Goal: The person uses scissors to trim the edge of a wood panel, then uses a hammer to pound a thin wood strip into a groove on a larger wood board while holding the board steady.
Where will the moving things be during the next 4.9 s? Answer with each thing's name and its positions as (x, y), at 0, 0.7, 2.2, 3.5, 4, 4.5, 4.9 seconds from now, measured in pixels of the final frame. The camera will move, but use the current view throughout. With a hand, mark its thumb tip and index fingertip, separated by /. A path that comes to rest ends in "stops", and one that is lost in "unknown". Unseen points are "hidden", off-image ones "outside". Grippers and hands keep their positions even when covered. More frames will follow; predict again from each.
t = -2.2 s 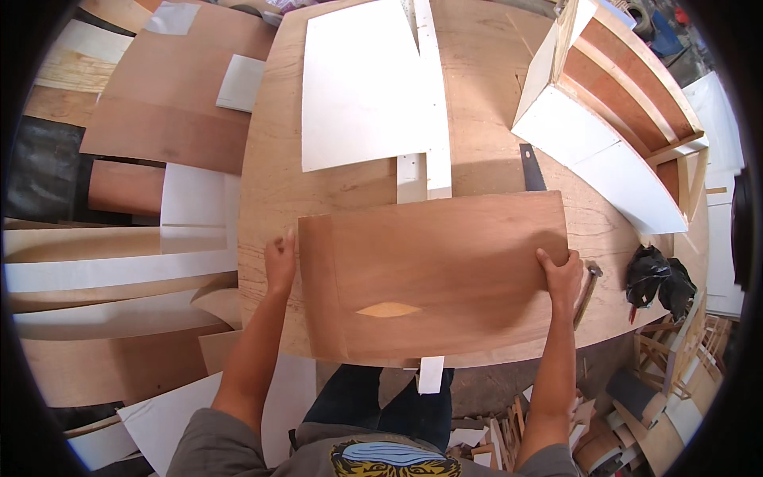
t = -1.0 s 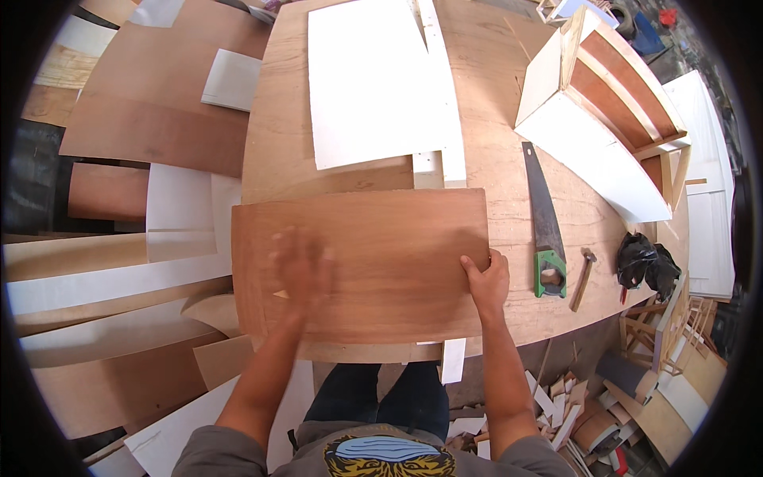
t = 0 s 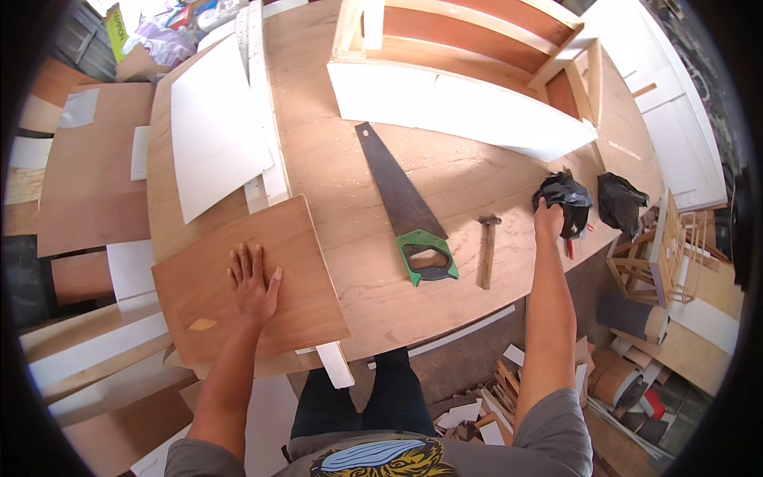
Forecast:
brown plywood panel: (248, 286) (244, 298) (248, 295) (238, 296) stops
black plastic bag: (564, 200) (383, 181) (386, 203) (337, 213) stops
left hand: (276, 272)/(255, 248) (288, 272)/(265, 247) (231, 250)/(212, 234) (235, 252)/(216, 233) unknown
right hand: (536, 196)/(546, 207) (398, 184)/(394, 178) (383, 202)/(395, 184) (314, 237)/(317, 233) (234, 230)/(233, 230) stops

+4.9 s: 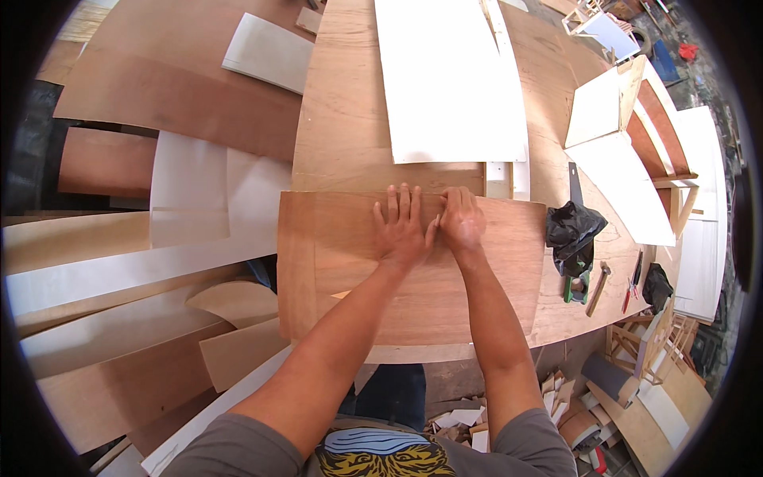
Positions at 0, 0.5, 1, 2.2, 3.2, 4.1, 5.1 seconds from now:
brown plywood panel: (410, 268) (410, 269) (410, 269) (430, 262) (424, 264) (429, 264) (447, 266)
wooden-handled hammer: (600, 287) (600, 287) (600, 287) (600, 287) (600, 286) (551, 276) (566, 283)
right hand: (443, 201)/(445, 197) (445, 198)/(447, 198) (444, 205)/(447, 198) (589, 282)/(593, 281) (591, 291)/(590, 296) (535, 288)/(534, 288) (552, 291)/(550, 292)

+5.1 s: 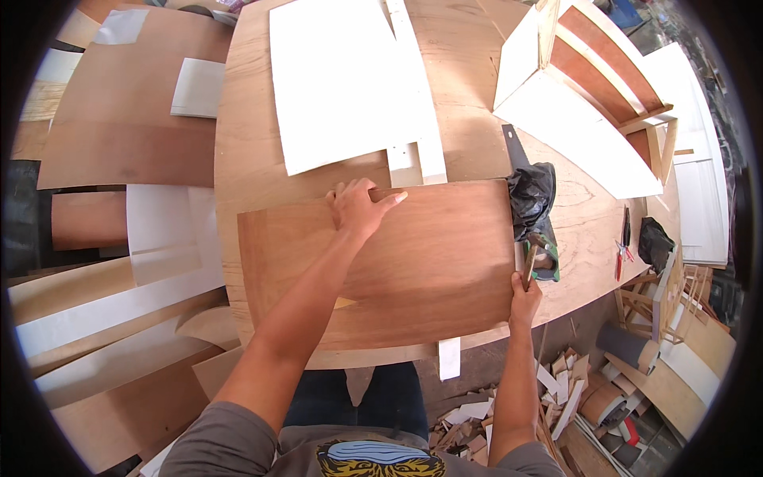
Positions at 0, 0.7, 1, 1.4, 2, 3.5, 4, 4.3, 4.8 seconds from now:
brown plywood panel: (379, 265) (381, 264) (377, 269) (375, 267) (366, 265) (364, 264) (363, 264) (367, 265) (371, 266)
wooden-handled hammer: (529, 262) (539, 261) (483, 241) (427, 216) (415, 205) (422, 194) (420, 202) (431, 196) (429, 211)
left hand: (402, 197)/(373, 193) (390, 211)/(362, 180) (392, 222)/(370, 186) stops
right hand: (516, 274)/(515, 275) (525, 270)/(527, 273) (478, 262)/(486, 252) (427, 241)/(431, 236) (433, 227)/(430, 204) (439, 224)/(435, 197) (440, 231)/(434, 205) (445, 230)/(439, 201) (426, 244)/(432, 226)

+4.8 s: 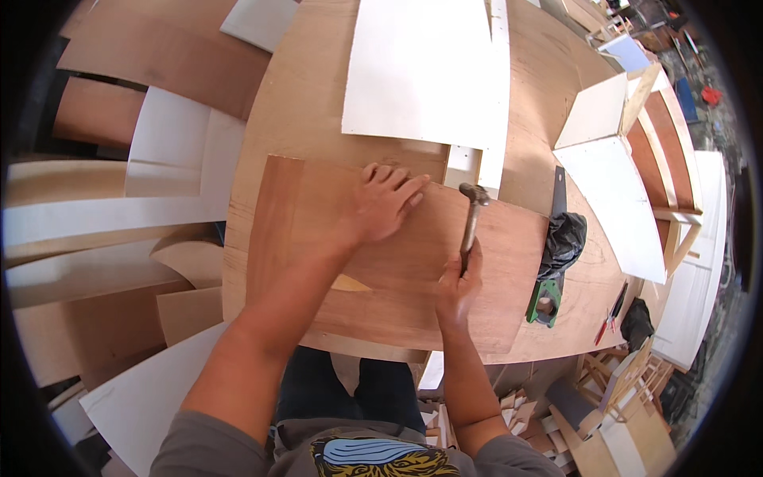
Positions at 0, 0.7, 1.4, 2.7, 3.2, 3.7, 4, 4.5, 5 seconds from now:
wooden-handled hammer: (471, 222) (457, 224) (466, 225) (464, 232) (449, 220) (440, 218) (443, 218) (446, 219) (452, 221)
right hand: (457, 253)/(465, 236) (437, 253)/(460, 241) (441, 255)/(465, 243) (432, 255)/(456, 248) (426, 249)/(450, 242) stops

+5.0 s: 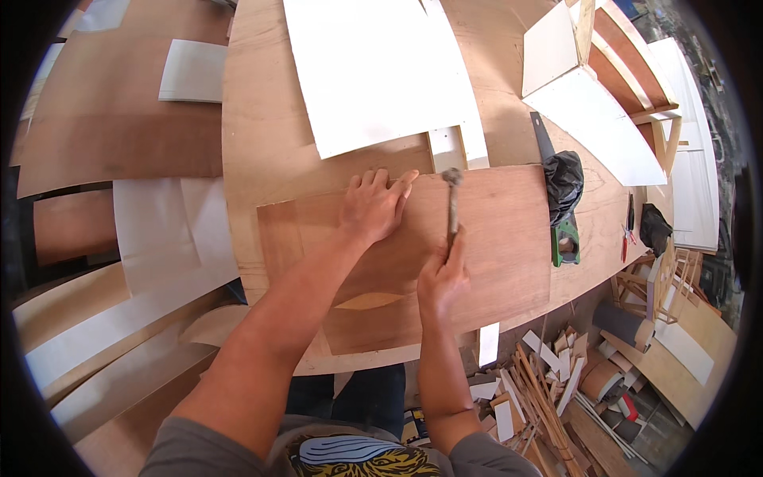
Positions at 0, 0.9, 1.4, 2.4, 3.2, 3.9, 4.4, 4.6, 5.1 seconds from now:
brown plywood panel: (408, 261) (418, 261) (433, 261) (440, 264) (449, 261) (445, 264) stops
wooden-handled hammer: (453, 204) (571, 249) (571, 242) (489, 224) (563, 306) (480, 223) (466, 223) stops
left hand: (401, 193)/(410, 175) (416, 183)/(394, 196) (435, 181)/(418, 194) (439, 181)/(421, 197) (441, 186)/(421, 200) (441, 189)/(425, 203) (444, 189)/(425, 206) stops
right hand: (438, 239)/(456, 223) (558, 266)/(563, 267) (562, 259)/(565, 260) (477, 254)/(485, 245) (543, 319)/(545, 319) (464, 251)/(474, 247) (444, 244)/(454, 245) stops

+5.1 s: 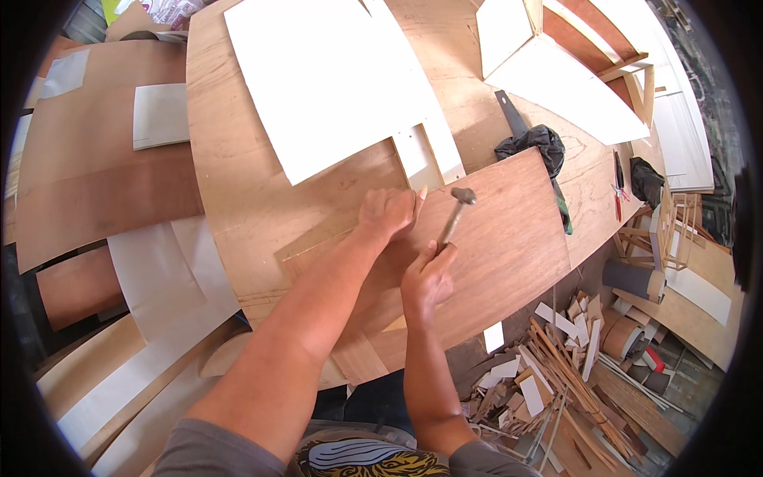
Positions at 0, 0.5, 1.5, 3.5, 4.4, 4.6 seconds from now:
left hand: (424, 192)/(404, 214) (423, 192)/(404, 215) (422, 192)/(403, 215) (421, 193)/(402, 211) (413, 189)/(396, 211) (409, 191)/(389, 210)
right hand: (429, 244)/(440, 245) (426, 241)/(438, 245) (428, 237)/(439, 242) (435, 240)/(447, 238) (438, 244)/(450, 241) (453, 251)/(463, 245)

